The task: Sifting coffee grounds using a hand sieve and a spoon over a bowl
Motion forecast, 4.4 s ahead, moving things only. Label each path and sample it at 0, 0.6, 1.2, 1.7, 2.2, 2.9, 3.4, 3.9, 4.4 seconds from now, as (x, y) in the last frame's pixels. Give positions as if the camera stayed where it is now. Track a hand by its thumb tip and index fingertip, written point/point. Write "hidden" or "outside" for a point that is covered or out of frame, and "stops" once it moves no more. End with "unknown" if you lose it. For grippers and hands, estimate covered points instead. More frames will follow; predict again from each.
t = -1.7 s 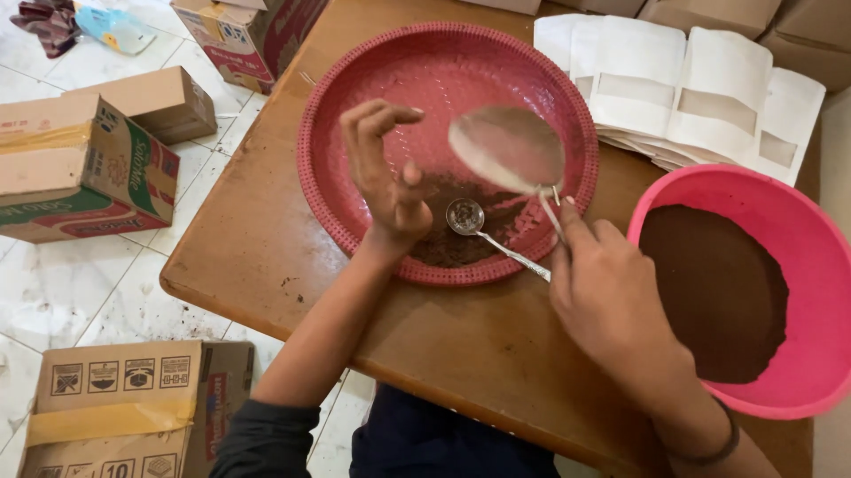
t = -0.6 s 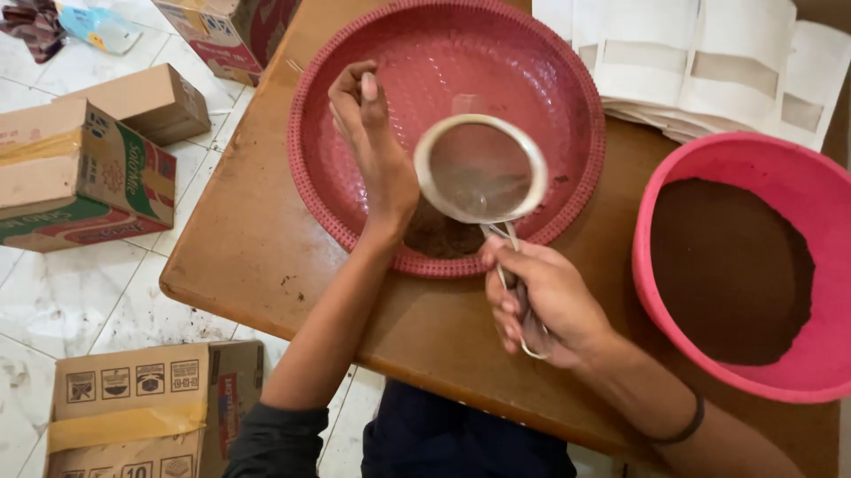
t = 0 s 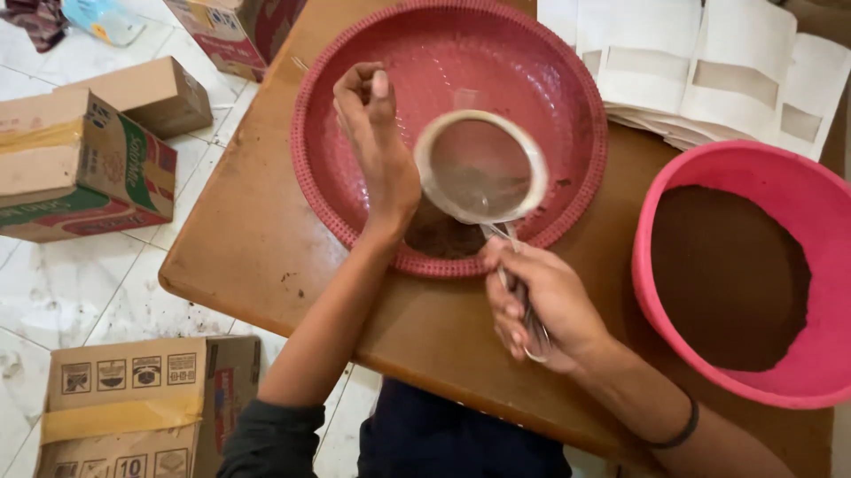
metal hand sieve: (480, 169) (404, 155) (226, 255) (234, 262) (242, 263) stops
metal spoon: (492, 241) (492, 241) (492, 241) (492, 241) (492, 241) (488, 238) (477, 226) (481, 246) (522, 184)
left hand: (379, 83)/(381, 73) (281, 111)/(267, 100) (143, 257)/(145, 247) (148, 272)/(165, 270) (182, 265)/(157, 261) (325, 112)/(290, 98) (305, 108)/(304, 94) (302, 73)/(280, 40) (307, 66)/(277, 34)
right hand: (493, 251)/(488, 267) (429, 283)/(414, 280) (301, 318)/(278, 280) (303, 315)/(293, 282) (378, 311)/(364, 275) (512, 259)/(548, 278) (509, 251)/(514, 237) (538, 283)/(514, 235) (550, 244)/(548, 200)

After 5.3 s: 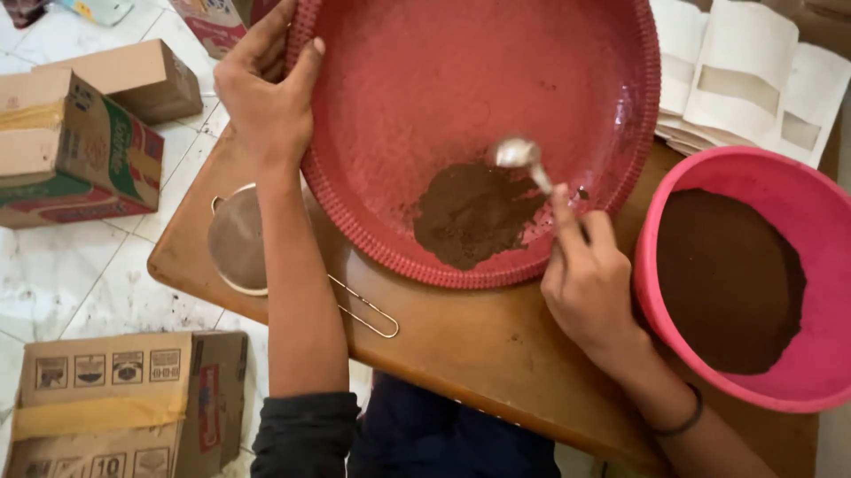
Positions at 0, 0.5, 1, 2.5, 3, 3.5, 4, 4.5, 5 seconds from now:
metal spoon: (539, 175) (542, 174) (540, 181) (537, 176) (523, 180) (421, 172) (402, 192) (469, 246) (430, 212)
round red plastic tray: (475, 114) (473, 120) (477, 120) (483, 121) (484, 114) (485, 115) (491, 106) (491, 115) (485, 118)
left hand: (318, 41)/(287, 3) (316, 47)/(293, 15) (319, 42)/(300, 13) (320, 44)/(314, 27) (320, 44)/(295, 0) stops
right hand: (564, 235)/(562, 187) (569, 236)/(563, 192) (565, 237)/(558, 192) (567, 227)/(565, 183) (560, 233)/(553, 189) (452, 215)/(443, 169) (446, 230)/(416, 191) (529, 288)/(486, 247) (492, 254)/(447, 216)

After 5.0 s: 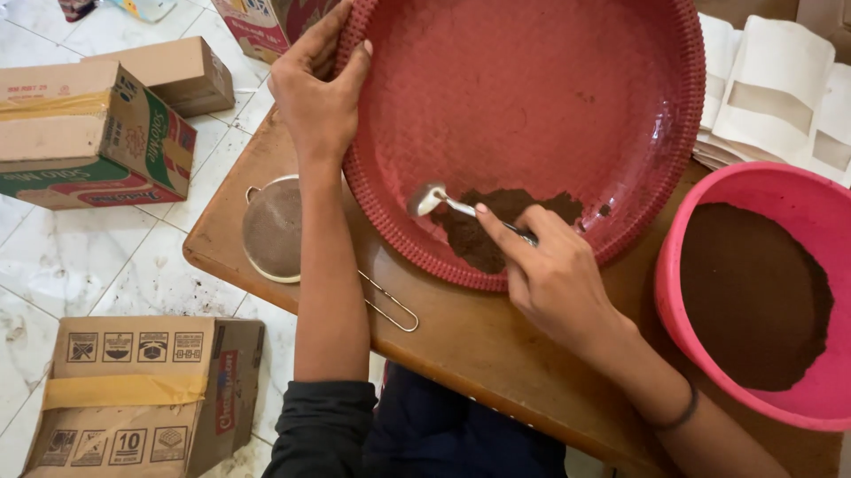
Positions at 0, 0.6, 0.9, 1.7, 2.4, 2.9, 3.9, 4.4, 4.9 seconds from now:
metal spoon: (460, 207) (482, 213) (443, 192) (538, 173) (550, 182) (551, 177) (556, 159) (523, 183) (567, 164)
left hand: (366, 46)/(344, 4) (366, 44)/(343, 8) (367, 44)/(342, 9) (370, 46)/(348, 11) (367, 46)/(351, 13) (364, 43)/(356, 44) (371, 43)/(364, 61) stops
right hand: (519, 250)/(479, 210) (549, 258)/(503, 216) (498, 225)/(454, 190) (571, 232)/(560, 192) (579, 241)/(575, 210) (579, 233)/(572, 197) (595, 216)/(584, 185) (544, 216)/(538, 243) (562, 213)/(547, 227)

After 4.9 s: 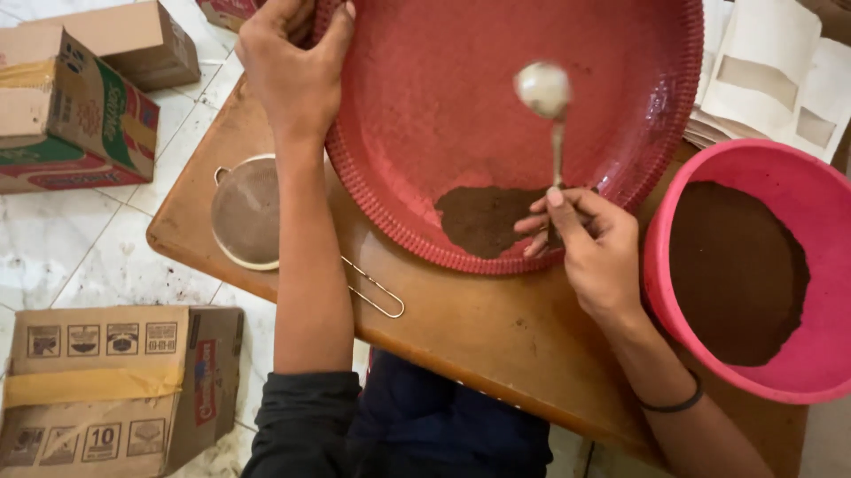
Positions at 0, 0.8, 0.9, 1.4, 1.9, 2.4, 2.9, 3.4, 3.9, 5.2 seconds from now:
metal spoon: (557, 142) (555, 162) (546, 171) (624, 164) (591, 175) (585, 181) (596, 154) (622, 179) (613, 185) (575, 213)
round red plastic tray: (512, 96) (510, 99) (515, 101) (485, 126) (484, 135) (484, 134) (484, 134) (484, 134) (484, 134) (481, 110)
left hand: (348, 5)/(336, 29) (342, 9)/(322, 44) (346, 1)/(324, 45) (339, 47)/(340, 20) (338, 75)/(338, 44) (372, 39)/(351, 0) (344, 180)/(317, 143) (368, 134)/(360, 89) (338, 224)/(340, 184) (330, 104)/(309, 82)
right hand: (552, 193)/(536, 208) (547, 207)/(534, 229) (543, 210)/(530, 232) (617, 228)/(603, 224) (625, 222)/(610, 218) (633, 208)/(634, 219) (639, 192)/(648, 190) (639, 187)/(647, 191) (637, 191)/(632, 187) (595, 280)/(567, 247)

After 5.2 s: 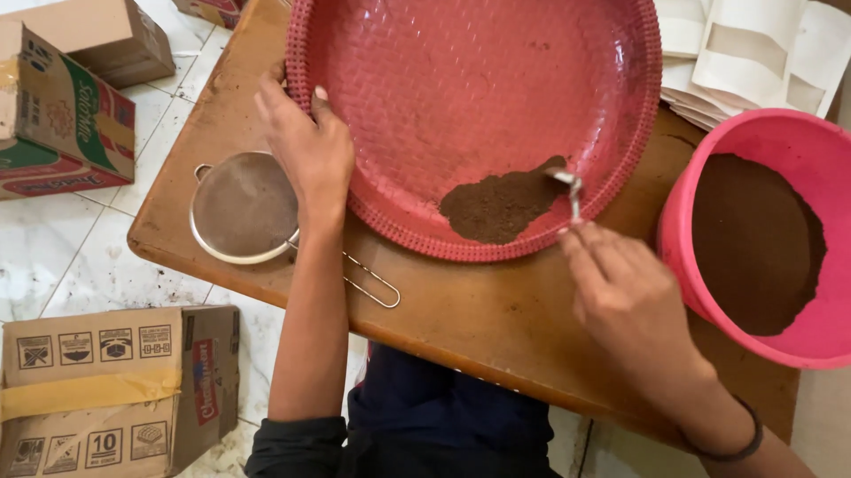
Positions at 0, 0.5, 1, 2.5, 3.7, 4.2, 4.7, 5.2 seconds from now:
metal spoon: (573, 197) (587, 158) (593, 167) (601, 170) (580, 223) (533, 233) (544, 237) (540, 236)
round red plastic tray: (472, 93) (476, 87) (490, 80) (490, 71) (493, 80) stops
right hand: (595, 263)/(566, 232) (613, 231)/(582, 197) (611, 229)/(589, 210) (623, 255)/(599, 211) (654, 283)/(626, 260) (616, 284)/(576, 275) (642, 291)/(591, 281) (632, 283)/(586, 279)

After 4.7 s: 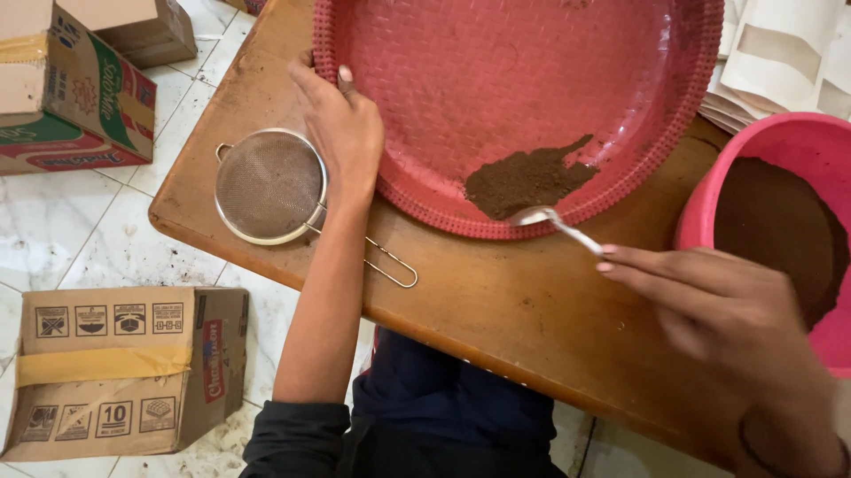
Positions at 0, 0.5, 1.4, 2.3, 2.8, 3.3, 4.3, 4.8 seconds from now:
metal spoon: (560, 226) (556, 225) (564, 223) (539, 221) (540, 231) (543, 222) (568, 220) (566, 214)
right hand: (658, 284)/(605, 271) (647, 275)/(601, 269) (655, 271)/(615, 270) (623, 266)/(580, 264) (625, 276)/(585, 277) (626, 271)/(579, 265) (658, 269)/(611, 264) (647, 260)/(605, 256)

